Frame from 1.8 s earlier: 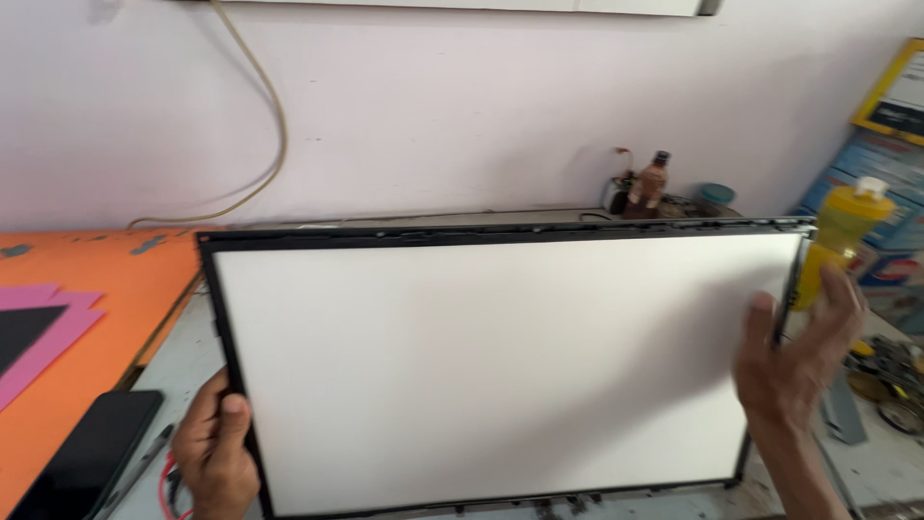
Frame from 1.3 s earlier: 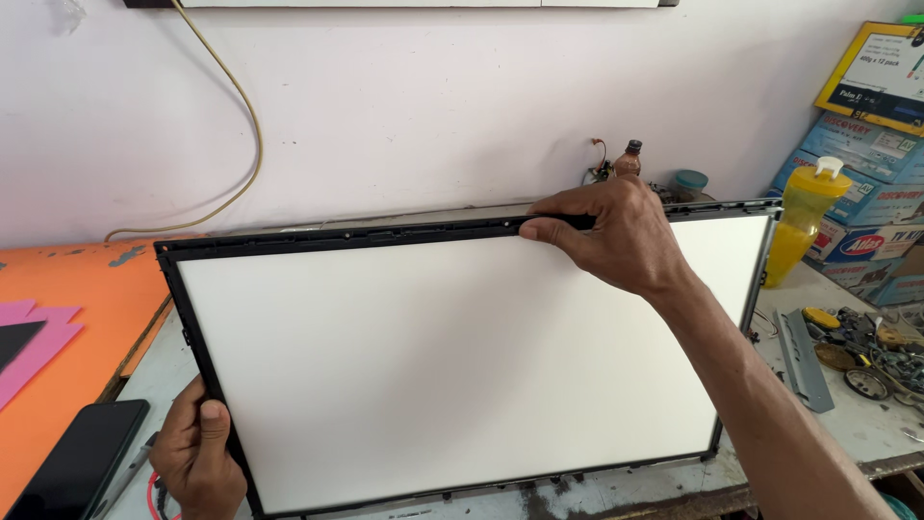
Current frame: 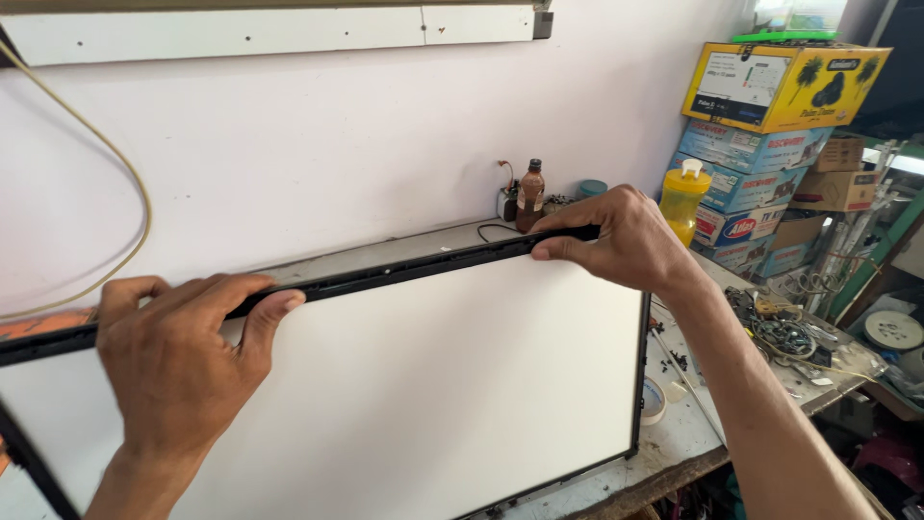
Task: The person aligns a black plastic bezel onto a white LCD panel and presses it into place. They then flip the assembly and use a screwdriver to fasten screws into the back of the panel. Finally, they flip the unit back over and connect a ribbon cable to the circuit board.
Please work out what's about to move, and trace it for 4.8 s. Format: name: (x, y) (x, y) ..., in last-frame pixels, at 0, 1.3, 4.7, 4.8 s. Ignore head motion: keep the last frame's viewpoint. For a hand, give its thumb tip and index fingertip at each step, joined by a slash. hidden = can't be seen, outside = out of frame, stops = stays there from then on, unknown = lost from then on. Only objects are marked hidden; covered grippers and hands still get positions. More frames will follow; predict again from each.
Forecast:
LCD panel assembly with black bezel: (375, 404) (413, 378) (405, 400) (406, 400)
left hand: (297, 296)/(258, 294) (298, 278)/(270, 278) outside outside
right hand: (538, 257)/(537, 228) (638, 355)/(633, 330) (586, 378)/(595, 384) (587, 377)/(596, 384)

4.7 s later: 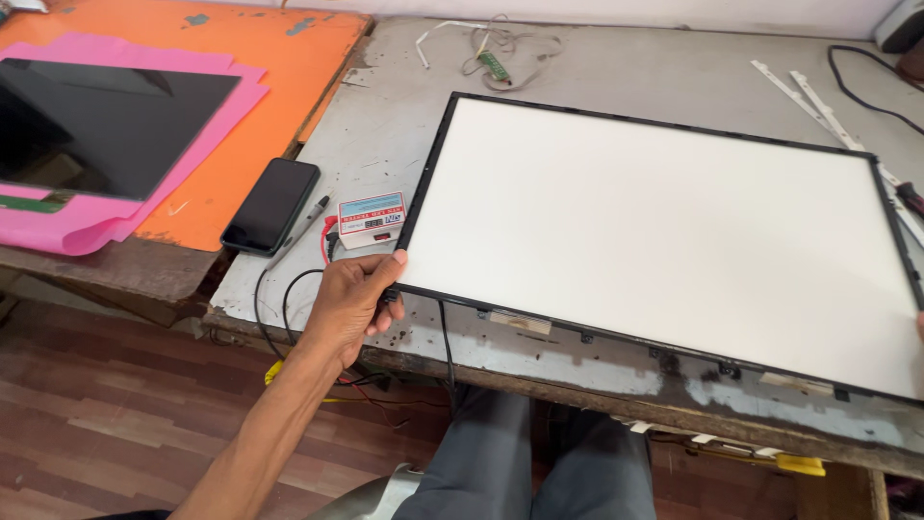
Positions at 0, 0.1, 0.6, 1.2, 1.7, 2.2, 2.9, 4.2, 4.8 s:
LCD panel assembly with black bezel: (657, 231) (658, 232) (640, 223) (632, 223) (637, 221) (642, 220) (642, 220) (667, 219) (654, 226)
left hand: (402, 256)/(410, 277) (403, 253)/(408, 278) (392, 240)/(400, 251) (376, 244)/(392, 263) (374, 243)/(392, 262) (373, 240)/(389, 261) (370, 241)/(387, 262) (451, 306)/(443, 280) (499, 307)/(509, 290)
right hand: (900, 328)/(903, 340) (907, 329)/(909, 342) (921, 348)/outside outside outside (887, 392)/(914, 370) (907, 396)/(919, 376) (871, 397)/(906, 354) (526, 315)/(527, 291)

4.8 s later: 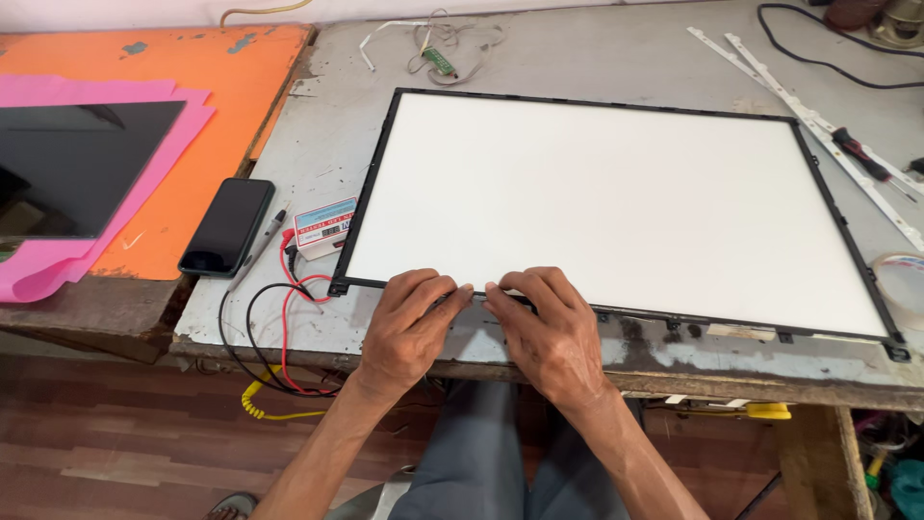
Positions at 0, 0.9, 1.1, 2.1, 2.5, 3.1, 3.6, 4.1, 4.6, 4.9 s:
LCD panel assembly with black bezel: (603, 205) (602, 199) (601, 199) (597, 195) (596, 195) (596, 196) (595, 197) (593, 199) (580, 195) (588, 200)
left hand: (464, 305)/(470, 286) (448, 299)/(445, 282) (449, 298)/(436, 281) (429, 299)/(435, 290) (425, 298)/(434, 284) (426, 295)/(434, 285) (424, 298)/(434, 286) (427, 292)/(434, 283) (440, 295)/(449, 282) (437, 291)/(451, 285)
right hand: (490, 309)/(487, 285) (506, 316)/(489, 289) (467, 301)/(485, 292) (445, 297)/(457, 289) (448, 293)/(458, 285) (487, 304)/(457, 277) (490, 304)/(460, 247) (526, 328)/(527, 264) (720, 338)/(741, 289) (730, 322)/(738, 300)

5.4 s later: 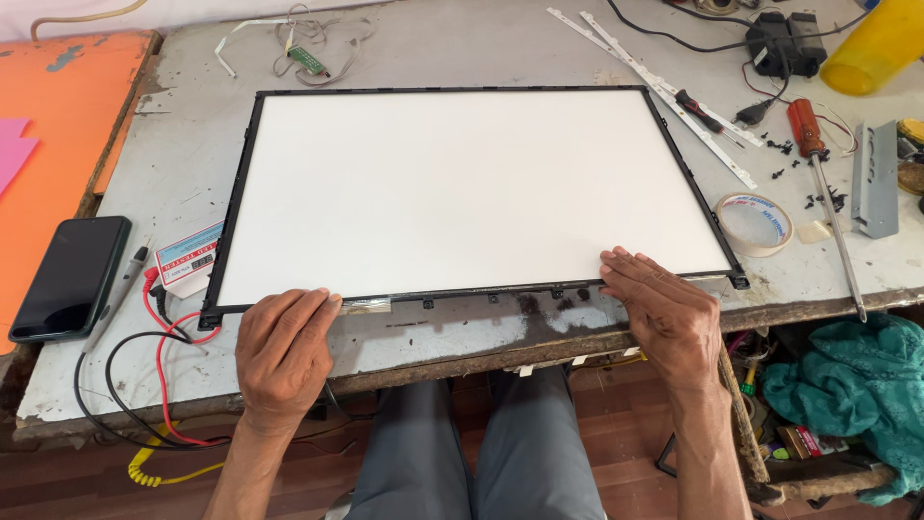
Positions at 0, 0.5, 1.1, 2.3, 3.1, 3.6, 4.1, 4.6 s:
LCD panel assembly with black bezel: (462, 189) (464, 194) (451, 147) outside outside stops
left hand: (326, 307)/(337, 301) (330, 306)/(350, 285) (259, 138)/(292, 110) outside outside outside outside outside
right hand: (614, 284)/(601, 267) (622, 281)/(603, 259) (647, 111)/(631, 105) outside outside outside (434, 84)/(434, 67) (436, 75)/(431, 70)

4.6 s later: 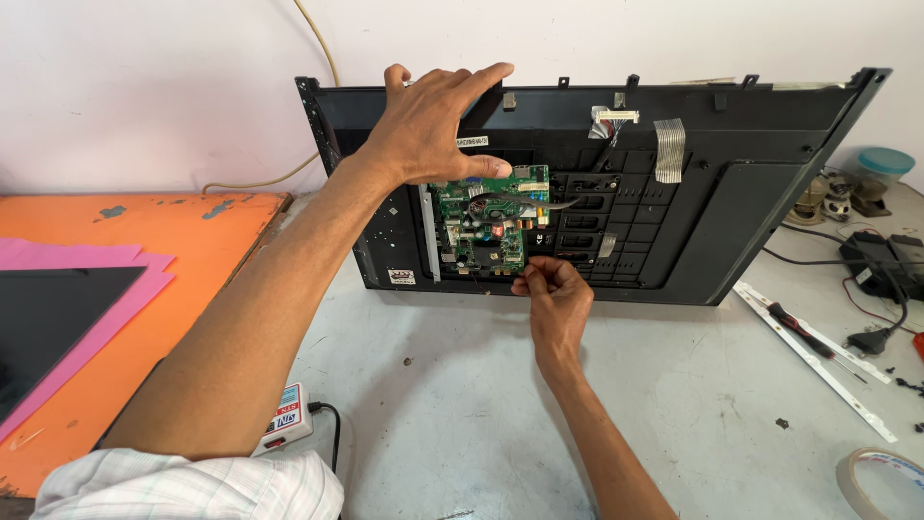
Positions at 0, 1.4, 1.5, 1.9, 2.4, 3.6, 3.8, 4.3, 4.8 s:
thin wire with small white connector: (508, 287) (510, 281) (509, 278) (507, 282) (490, 292) (485, 273) stops
right hand: (532, 266)/(527, 261) (522, 268)/(518, 261) (521, 268)/(518, 264) (517, 277)/(517, 267) (488, 301)/(494, 291) (487, 279)/(514, 277) (485, 278)/(514, 275) (483, 279)/(520, 274) (486, 280)/(520, 280)

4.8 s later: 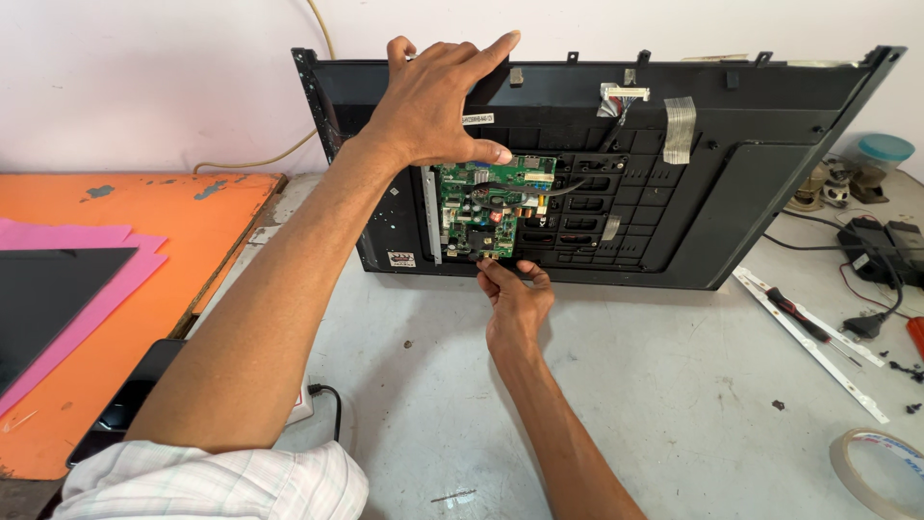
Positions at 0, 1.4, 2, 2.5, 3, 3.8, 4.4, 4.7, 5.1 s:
left hand: (506, 173)/(511, 38) (503, 175)/(508, 43) (502, 176)/(506, 47) (507, 166)/(511, 32) (504, 165)/(503, 52) (505, 165)/(496, 70) (506, 165)/(497, 70) (506, 163)/(494, 68) (506, 164)/(502, 57)
right hand: (488, 263)/(521, 263) (487, 262)/(520, 263) (488, 262)/(522, 264) (487, 269)/(494, 264) (496, 266)/(502, 258) (484, 264)/(520, 265) (484, 262)/(521, 259) stops

